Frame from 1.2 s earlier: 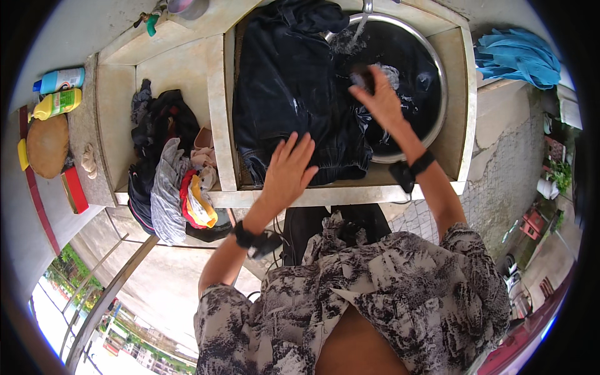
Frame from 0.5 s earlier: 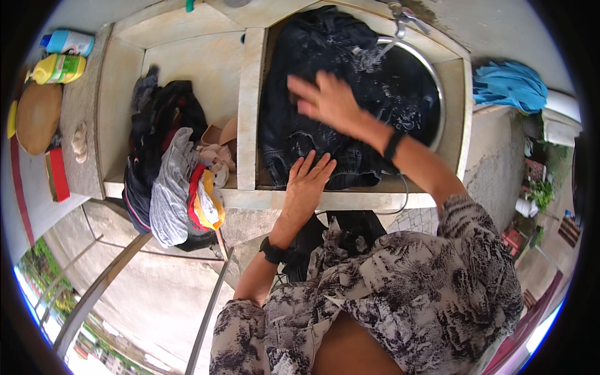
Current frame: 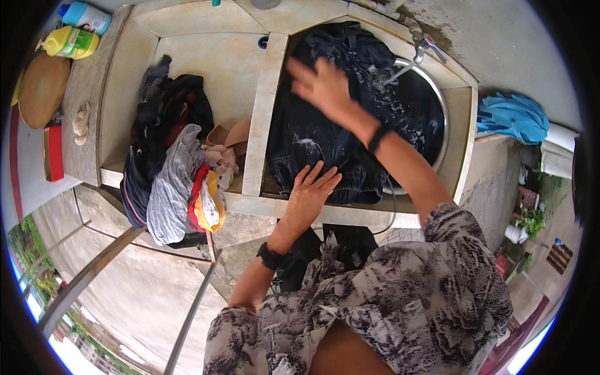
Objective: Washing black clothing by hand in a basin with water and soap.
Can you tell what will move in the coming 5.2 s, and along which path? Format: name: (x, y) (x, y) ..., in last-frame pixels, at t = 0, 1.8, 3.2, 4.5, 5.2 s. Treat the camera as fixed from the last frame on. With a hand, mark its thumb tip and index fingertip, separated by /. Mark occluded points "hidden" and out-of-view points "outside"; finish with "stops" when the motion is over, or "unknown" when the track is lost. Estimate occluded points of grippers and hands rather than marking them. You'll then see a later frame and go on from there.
black trousers: (323, 127) (322, 134) (328, 124) (332, 122) (348, 135)
dark scrub brush with white bristles: hidden hidden hidden (378, 142) (344, 77)
left hand: (330, 190)/(341, 173) (307, 189)/(299, 195) (310, 176)/(300, 183) (307, 104)/(288, 81) (317, 163)/(306, 154)
right hand: (300, 90)/(295, 68) (334, 126)/(331, 103) (311, 92)/(311, 69) (381, 138)/(371, 116) (354, 92)/(368, 47)

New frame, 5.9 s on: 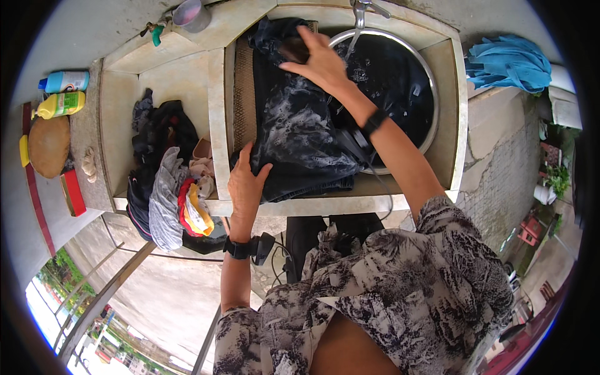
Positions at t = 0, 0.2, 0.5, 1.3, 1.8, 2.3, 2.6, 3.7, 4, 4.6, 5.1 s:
black trousers: (295, 122) (297, 107) (299, 108) (302, 130) (296, 126) (303, 115) (288, 87) (306, 113) (297, 140) (301, 114) (291, 106)
dark scrub brush with white bristles: (294, 50) (350, 74) (360, 82) hidden hidden (274, 35) (277, 35) (286, 36) (289, 37) (295, 38) (353, 72)
left hand: (271, 161)/(255, 141) (287, 165)/(274, 138) (320, 179)/(327, 160) (312, 186)/(320, 171) (310, 187)/(322, 171) (318, 186)/(329, 172) (317, 185)/(326, 171) unknown
right hand: (283, 65)/(295, 28) (336, 75)/(355, 55) (350, 76)/(366, 67) (298, 123)/(284, 105) (266, 108)/(254, 91) (264, 58)/(259, 40) (276, 119)/(261, 102) (278, 51)/(276, 34) (270, 119)/(258, 101) (290, 48)/(288, 32) (345, 75)/(360, 67)

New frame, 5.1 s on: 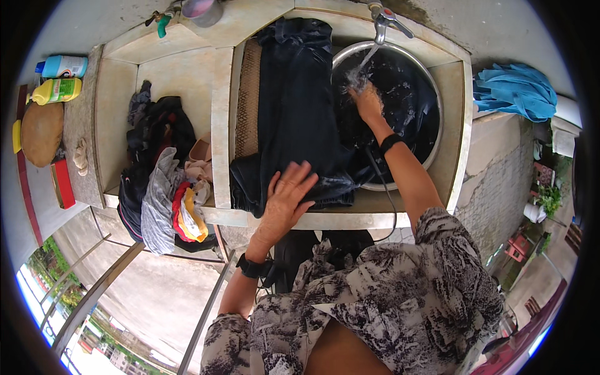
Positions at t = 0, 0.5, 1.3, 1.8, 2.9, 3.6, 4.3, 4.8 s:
black trousers: (295, 117) (293, 118) (293, 160) (305, 131) (308, 153) (303, 141) (298, 125) (301, 134)
dark scrub brush with white bristles: (356, 84) hidden hidden (298, 58) (290, 106) (279, 63) (301, 53) (314, 48)
left hand: (309, 197)/(316, 176) (321, 207)/(309, 208) (325, 199)/(312, 200) (285, 143)/(278, 126) (309, 191)/(305, 171) (323, 190)/(323, 165) (321, 186)/(324, 168) (321, 198)/(317, 184)
right hand: (349, 88)/(364, 80) (291, 161)/(274, 138) (268, 125)/(256, 103) (278, 69)/(304, 38) (292, 115)/(286, 71) (276, 85)/(279, 47) (358, 87)/(373, 81) (301, 64)/(301, 42)

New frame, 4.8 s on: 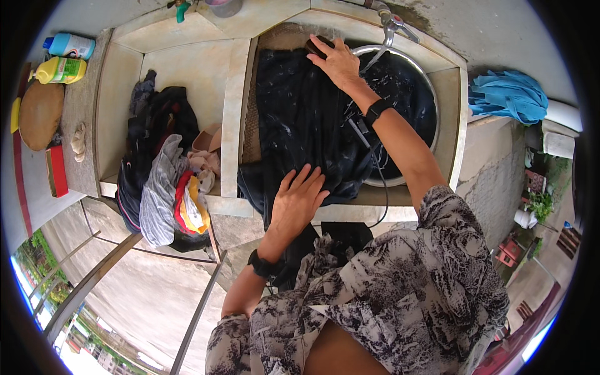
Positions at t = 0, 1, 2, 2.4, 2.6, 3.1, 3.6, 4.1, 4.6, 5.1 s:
black trousers: (305, 127) (296, 127) (264, 129) (259, 138) (273, 136) (268, 135) (275, 139) (271, 143) (283, 152) (291, 102)
dark scrub brush with white bristles: (318, 48) hidden (345, 92) (316, 149) (286, 59) (276, 48) (274, 47) (266, 48) (283, 75) (341, 44)
left hand: (324, 189)/(320, 175) (325, 187)/(320, 177) (318, 147)/(315, 120) (314, 163)/(313, 147) (319, 163)/(319, 146) (324, 164)/(323, 146) (326, 163)/(324, 145) (321, 162)/(319, 143) (228, 152)/(217, 143) (308, 154)/(305, 129)
right hand: (305, 62)/(306, 42) (264, 75)/(261, 58) (336, 95)/(349, 85) (315, 145)/(312, 119) (277, 76)/(276, 54) (267, 68)/(266, 49) (271, 65)/(272, 48) (261, 60)/(261, 37) (290, 93)/(276, 54) (337, 59)/(345, 20)

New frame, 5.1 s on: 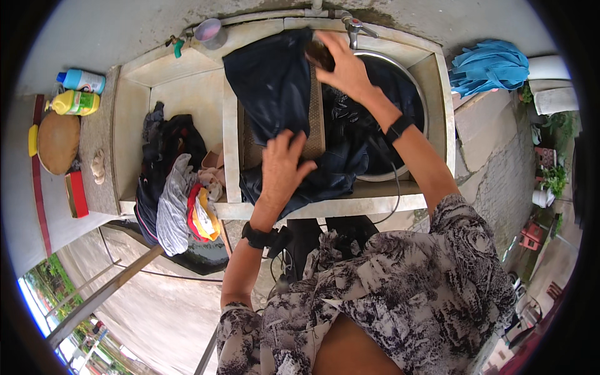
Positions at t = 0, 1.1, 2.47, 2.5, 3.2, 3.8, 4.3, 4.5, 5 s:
black trousers: (284, 112) (278, 141) (293, 127) (289, 127) (298, 132) (299, 124) (297, 123) (279, 134) (277, 132)
dark scrub brush with white bristles: (320, 54) (373, 122) (279, 51) (270, 63) (264, 72) (297, 51) (309, 52) (341, 85) (332, 101)
left hand: (305, 158)/(298, 135) (212, 43)/(203, 36) (321, 167)/(319, 147) (318, 170)/(316, 151) (317, 167)/(317, 153) (318, 161)/(317, 152) (323, 157)/(316, 149) (329, 118)/(315, 104) (312, 101)/(314, 79)
right hand: (320, 68)/(319, 33) (367, 131)/(378, 109) (269, 59)/(271, 47) (266, 76)/(265, 63) (271, 107)/(265, 93) (291, 63)/(291, 48) (304, 58)/(306, 44) (333, 74)/(344, 63) (342, 85)/(345, 80)

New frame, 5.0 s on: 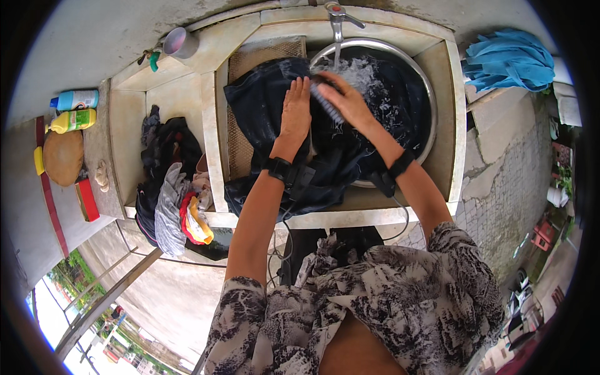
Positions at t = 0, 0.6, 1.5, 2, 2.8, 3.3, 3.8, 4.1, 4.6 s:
black trousers: (270, 131) (296, 165) (303, 174) (292, 163) (296, 133) (286, 143) (285, 139) (290, 137) (294, 146)
dark scrub brush with white bristles: (327, 96) (312, 123) (268, 118) (280, 61) (365, 81) (264, 58) (261, 59) (272, 80) (344, 102)
left hand: (305, 98)/(305, 73) (275, 157)/(285, 142) (283, 157)/(294, 142) (268, 153)/(274, 140) (294, 172)/(297, 150) (284, 184)/(281, 168) (288, 181)/(286, 165) (292, 177)/(290, 160) (269, 122)/(278, 97)
right hand: (336, 79)/(343, 71) (319, 107)/(322, 89) (255, 110)/(252, 92) (260, 67)/(266, 51) (357, 80)/(366, 71) (254, 72)/(255, 53) (260, 84)/(260, 65) (266, 83)/(261, 65) (339, 102)/(349, 83)

